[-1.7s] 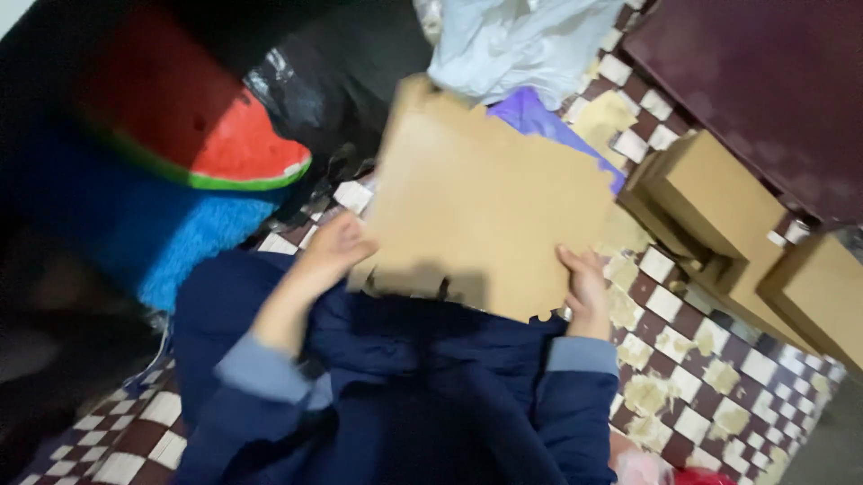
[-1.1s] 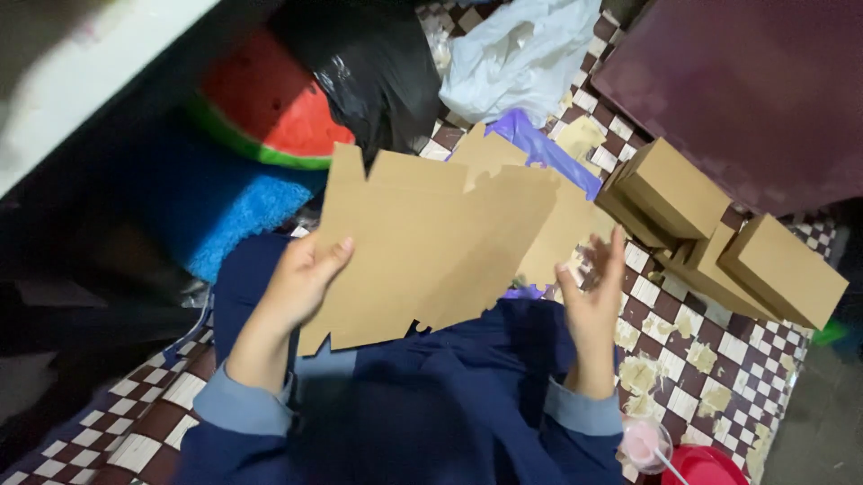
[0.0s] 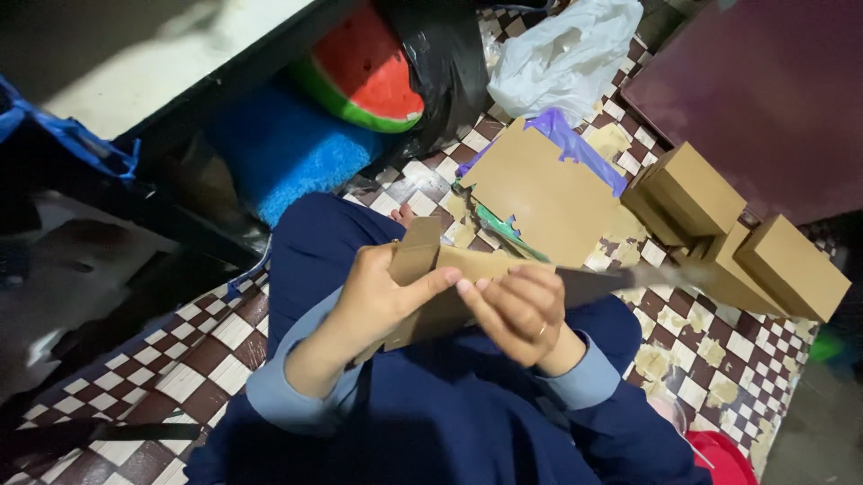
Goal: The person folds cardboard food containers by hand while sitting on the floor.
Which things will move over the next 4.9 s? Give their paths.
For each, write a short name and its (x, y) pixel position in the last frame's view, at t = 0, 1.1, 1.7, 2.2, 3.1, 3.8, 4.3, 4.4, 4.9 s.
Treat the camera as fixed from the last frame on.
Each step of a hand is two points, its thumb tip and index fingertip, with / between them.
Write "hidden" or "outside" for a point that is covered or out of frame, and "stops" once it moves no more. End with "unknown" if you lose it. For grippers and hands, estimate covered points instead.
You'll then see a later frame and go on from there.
brown cardboard food container blank: (465, 286) (460, 373) (485, 306) (479, 243) (470, 242) (471, 240) (460, 247) (457, 246) (466, 245)
left hand: (452, 273)/(434, 278) (416, 336)/(419, 333) (401, 253)/(361, 212) (403, 192)/(383, 171) (409, 185)/(430, 175) (404, 165)/(402, 143) (377, 171)/(402, 160) (371, 162)/(400, 152) (404, 167)/(404, 124)
right hand: (465, 275)/(469, 290) (446, 333)/(439, 337) (559, 261)/(542, 250) (580, 259)/(589, 261) (533, 268)/(533, 263) (581, 231)/(588, 251) (571, 247)/(579, 232) (571, 244)/(578, 228) (561, 256)/(586, 241)

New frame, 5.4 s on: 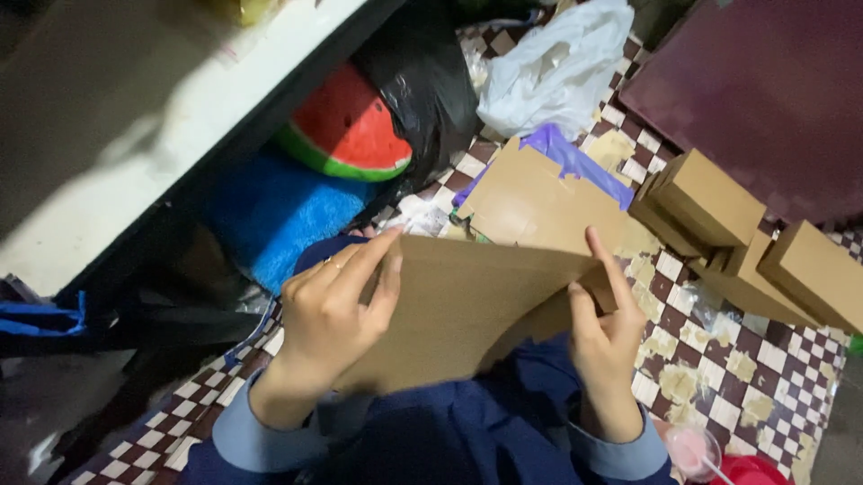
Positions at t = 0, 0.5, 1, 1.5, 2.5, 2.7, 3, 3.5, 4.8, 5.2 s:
brown cardboard food container blank: (465, 310) (459, 320) (470, 344) (467, 346) (447, 380) (449, 384) (425, 312) (437, 302) (457, 339) (454, 383)
left hand: (393, 259)/(402, 234) (382, 256)/(398, 229) (384, 289)/(412, 269) (376, 338)/(390, 328) (370, 359)/(378, 378) (317, 367)/(345, 378) (321, 314)/(330, 309) (296, 260)/(315, 238) (409, 328)/(417, 330) (444, 352)/(448, 326)
right hand: (573, 281)/(592, 227) (573, 281)/(584, 244) (591, 300)/(591, 281) (624, 342)/(597, 305) (452, 379)/(500, 365) (546, 353)/(611, 355) (577, 357)/(545, 280) (514, 302)/(520, 306) (561, 260)/(554, 251) (451, 317)/(483, 345)

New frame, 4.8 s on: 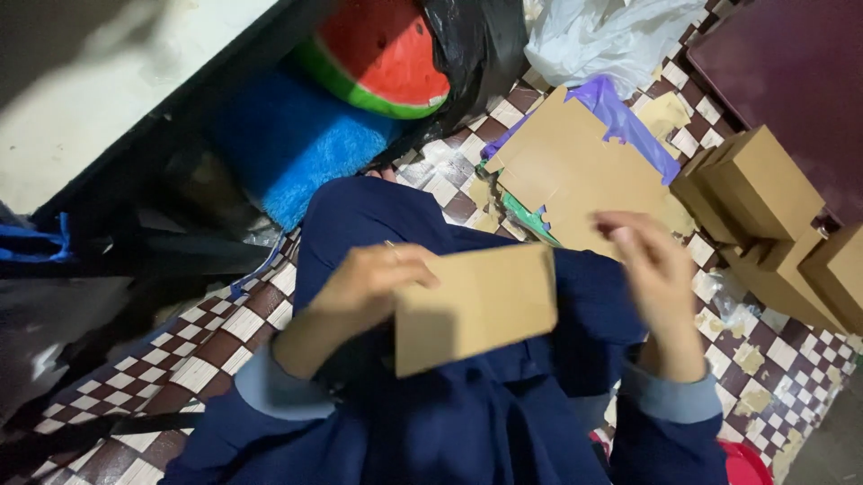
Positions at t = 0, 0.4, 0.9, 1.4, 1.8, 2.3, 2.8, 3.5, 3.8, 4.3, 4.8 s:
brown cardboard food container blank: (475, 307) (467, 353) (459, 342) (447, 295) (469, 266) (477, 253) (470, 253) (451, 244) (452, 253) (442, 248) (473, 239)
left hand: (425, 289)/(433, 292) (462, 320)/(471, 294) (413, 295)/(414, 257) (384, 223)/(388, 206) (387, 223)/(375, 228) (402, 235)/(392, 220) (395, 229)/(400, 252) (380, 246)/(376, 279) (387, 247)/(380, 285) (372, 239)/(367, 276) (367, 244)/(351, 220)
right hand: (598, 237)/(591, 226) (473, 283)/(501, 316) (512, 269)/(537, 295) (560, 288)/(540, 241) (539, 273)/(542, 253) (562, 248)/(566, 248) (549, 246)/(554, 252) (516, 255)/(525, 249) (518, 256)/(529, 256) (513, 254)/(512, 273) (545, 252)/(548, 241)

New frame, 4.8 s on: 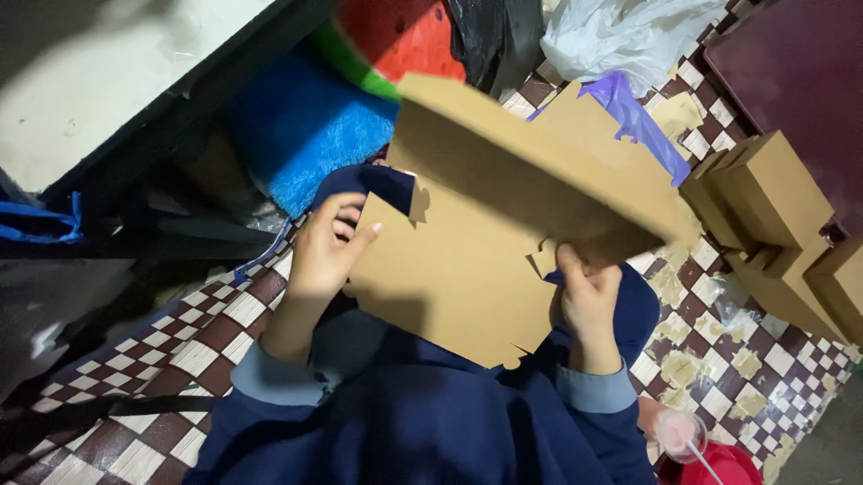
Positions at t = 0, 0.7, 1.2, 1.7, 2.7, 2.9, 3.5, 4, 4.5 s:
brown cardboard food container blank: (485, 229) (509, 228) (487, 224) (468, 227) (478, 203) (561, 173) (604, 177) (588, 177) (538, 181)
left hand: (377, 229)/(361, 204) (421, 246)/(414, 212) (390, 227)/(391, 251) (398, 254)/(406, 258) (417, 237)/(413, 233) (389, 218)/(403, 221) (460, 267)/(469, 256) (449, 271)/(463, 270) (458, 271)/(448, 276)
right hand: (557, 245)/(561, 234) (576, 249)/(580, 237) (552, 246)/(548, 244) (530, 261)/(526, 282) (550, 234)/(538, 240) (611, 233)/(597, 242) (650, 244)/(636, 245) (643, 240)/(629, 240) (595, 234)/(578, 234)

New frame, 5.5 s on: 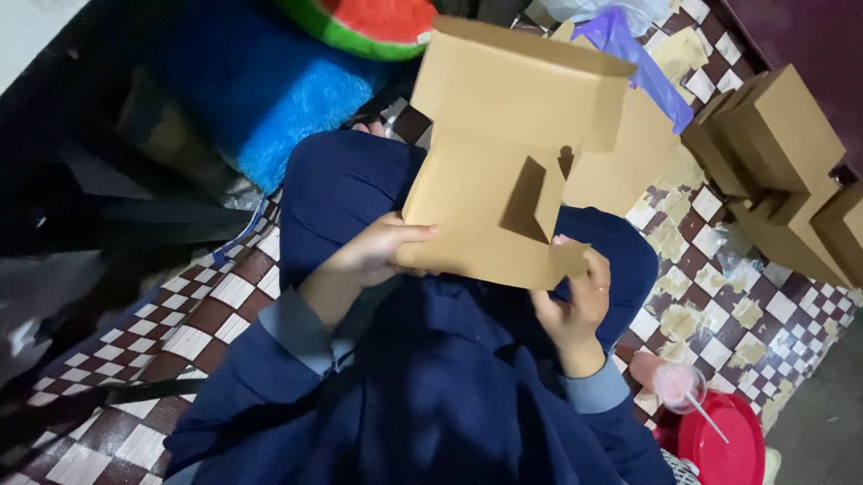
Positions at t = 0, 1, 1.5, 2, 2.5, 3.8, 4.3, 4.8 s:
brown cardboard food container blank: (506, 162) (533, 207) (484, 188) (483, 210) (478, 204) (493, 233) (519, 202) (509, 205)
left hand: (441, 231)/(435, 233) (438, 244)/(433, 248) (429, 220)/(435, 207) (438, 274)/(435, 271) (430, 234)/(433, 214) (442, 271)/(455, 257) (488, 294)/(469, 289) (554, 319)/(548, 279)
right hand: (534, 260)/(554, 250) (491, 303)/(487, 295) (525, 276)/(511, 261) (505, 301)/(496, 289) (522, 258)/(522, 255) (570, 275)/(562, 267) (595, 263)/(682, 241) (583, 251)/(593, 229)

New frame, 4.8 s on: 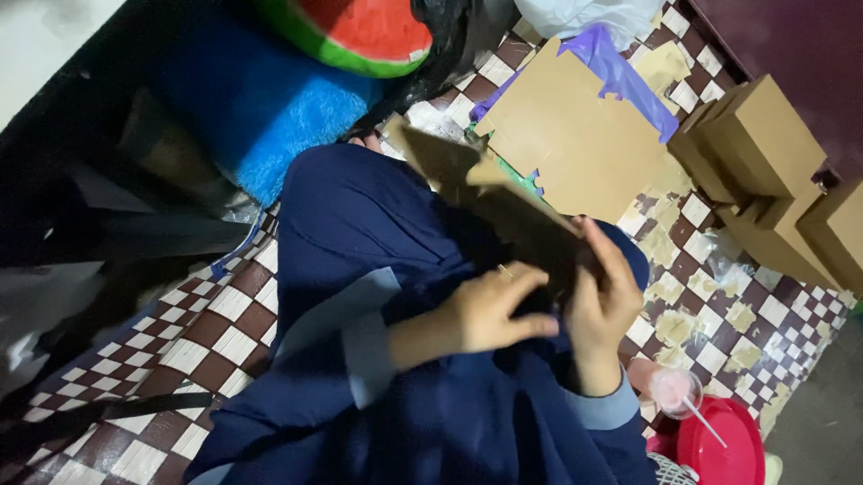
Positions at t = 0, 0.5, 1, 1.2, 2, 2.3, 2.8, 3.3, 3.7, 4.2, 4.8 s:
brown cardboard food container blank: (506, 209) (467, 190) (464, 191) (464, 190) (468, 191) (471, 190) (522, 238) (506, 241) (475, 249) stops
left hand: (552, 320)/(546, 281) (490, 236)/(498, 228) (500, 252)/(507, 241) (496, 252)/(504, 242) (495, 252)/(500, 246) (500, 262)/(502, 257) (502, 300)/(477, 301) (489, 271)/(494, 276) (479, 261)/(484, 272) (476, 265)/(472, 283) (477, 266)/(467, 286)
right hand: (579, 252)/(588, 230) (564, 303)/(547, 241) (525, 284)/(554, 291) (523, 280)/(551, 292) (540, 279)/(555, 281) (526, 277)/(539, 278) (500, 267)/(527, 225) (528, 260)/(525, 241) (513, 265)/(494, 265) (511, 273)/(494, 276) (507, 278)/(497, 280)

